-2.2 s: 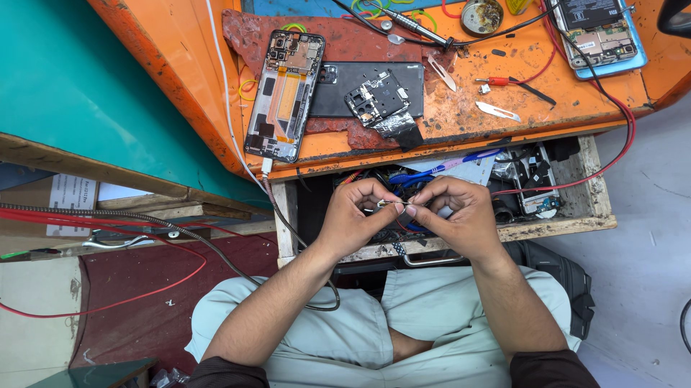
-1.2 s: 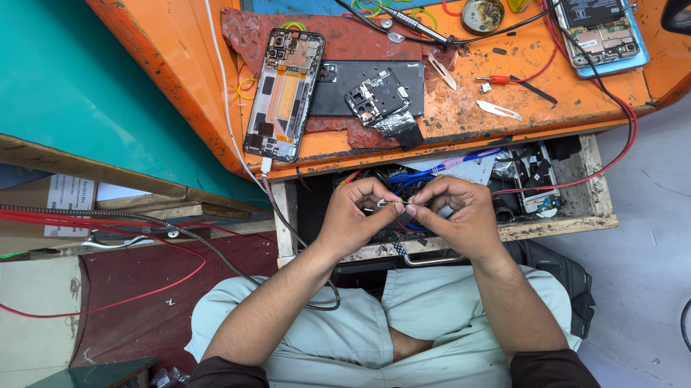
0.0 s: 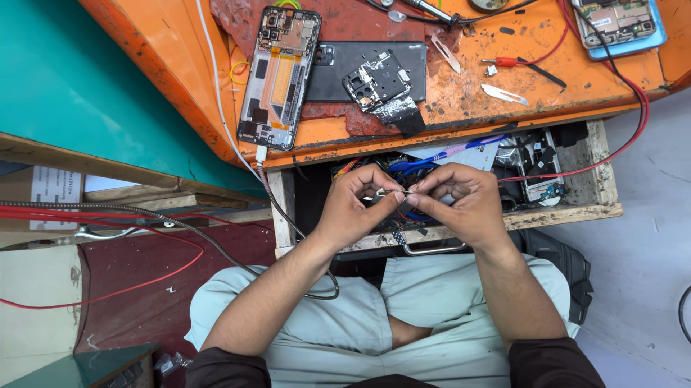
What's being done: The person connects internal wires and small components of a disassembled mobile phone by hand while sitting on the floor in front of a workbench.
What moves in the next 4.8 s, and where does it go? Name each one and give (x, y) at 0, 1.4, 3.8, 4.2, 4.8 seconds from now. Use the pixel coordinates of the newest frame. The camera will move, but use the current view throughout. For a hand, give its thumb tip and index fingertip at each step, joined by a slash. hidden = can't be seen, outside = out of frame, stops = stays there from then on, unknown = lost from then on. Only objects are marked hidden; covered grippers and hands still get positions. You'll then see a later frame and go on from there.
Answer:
small phone battery: (388, 193) (387, 194) (409, 195) (409, 187) (405, 189)
red and black power lead: (519, 179) (519, 181) (531, 187) (570, 169) (521, 175)
right hand: (416, 198)/(423, 187) (414, 201)/(421, 189) (628, 28)/(642, 18) (480, 199)/(483, 185) (429, 197)/(429, 182)

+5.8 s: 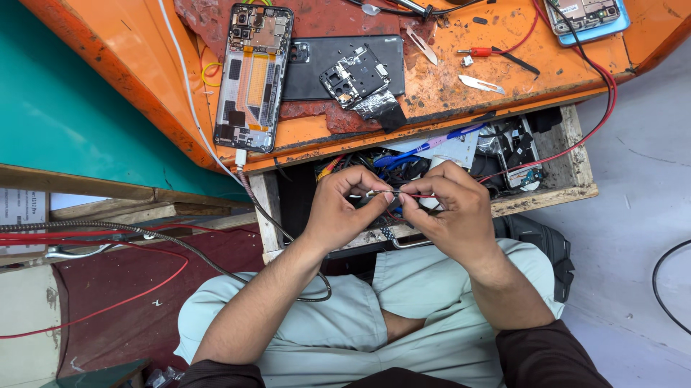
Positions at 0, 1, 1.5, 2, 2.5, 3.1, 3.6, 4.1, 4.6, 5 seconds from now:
small phone battery: (380, 195) (378, 194) (379, 194) (379, 194) (379, 194) (379, 194) (374, 192) (369, 190) (358, 174) (354, 175)
red and black power lead: (505, 171) (506, 169) (506, 169) (506, 169) (506, 169) (509, 169) (500, 169) (497, 179) (492, 158) (485, 158)
right hand: (402, 199)/(406, 187) (401, 197)/(406, 188) (400, 197)/(406, 188) (400, 198)/(406, 189) (400, 197)/(406, 189) (400, 198)/(406, 189) (397, 195)/(402, 186) (388, 198)/(394, 186) (379, 181)/(384, 169) (376, 183)/(380, 172)

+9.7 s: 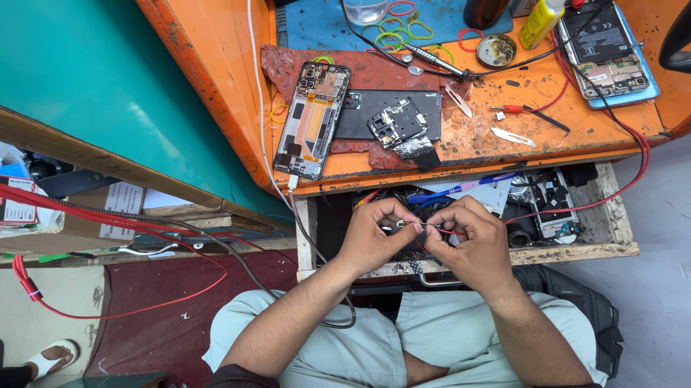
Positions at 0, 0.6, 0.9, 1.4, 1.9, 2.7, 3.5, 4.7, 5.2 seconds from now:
small phone battery: (409, 224) (414, 226) (410, 231) (407, 234) (410, 250) (412, 256) stops
red and black power lead: (529, 214) (535, 221) (525, 220) (515, 222) (514, 239) (512, 244) stops
left hand: (417, 228)/(412, 226) (424, 230)/(417, 228) (420, 233)/(413, 231) (417, 236)/(409, 234) (419, 253)/(412, 250) (420, 259)/(414, 256) stops
right hand: (426, 231)/(433, 221) (434, 230)/(441, 224) (431, 231)/(437, 225) (427, 235)/(433, 229) (430, 251)/(435, 245) (430, 258)/(435, 251) stops

